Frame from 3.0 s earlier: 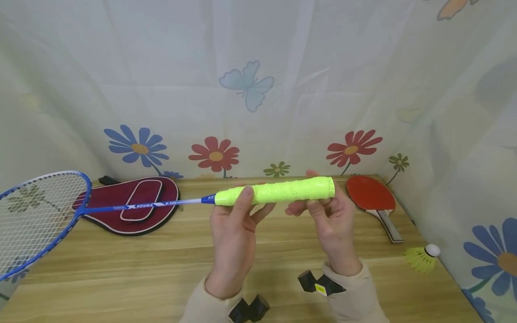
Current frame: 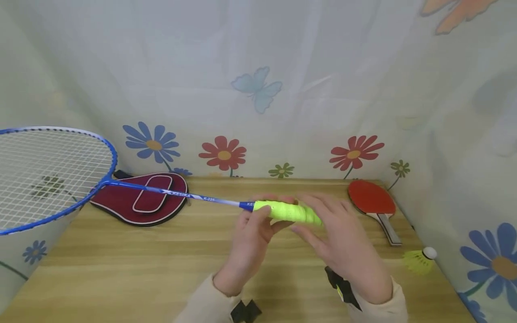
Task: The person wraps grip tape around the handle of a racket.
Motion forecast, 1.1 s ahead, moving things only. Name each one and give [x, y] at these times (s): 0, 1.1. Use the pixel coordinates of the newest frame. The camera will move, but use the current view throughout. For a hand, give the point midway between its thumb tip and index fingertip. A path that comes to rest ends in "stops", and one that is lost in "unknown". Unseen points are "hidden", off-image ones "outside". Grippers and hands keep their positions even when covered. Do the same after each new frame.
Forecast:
blue badminton racket with neon yellow grip: [198, 197] [221, 276]
left hand: [272, 200] [277, 276]
right hand: [289, 211] [310, 274]

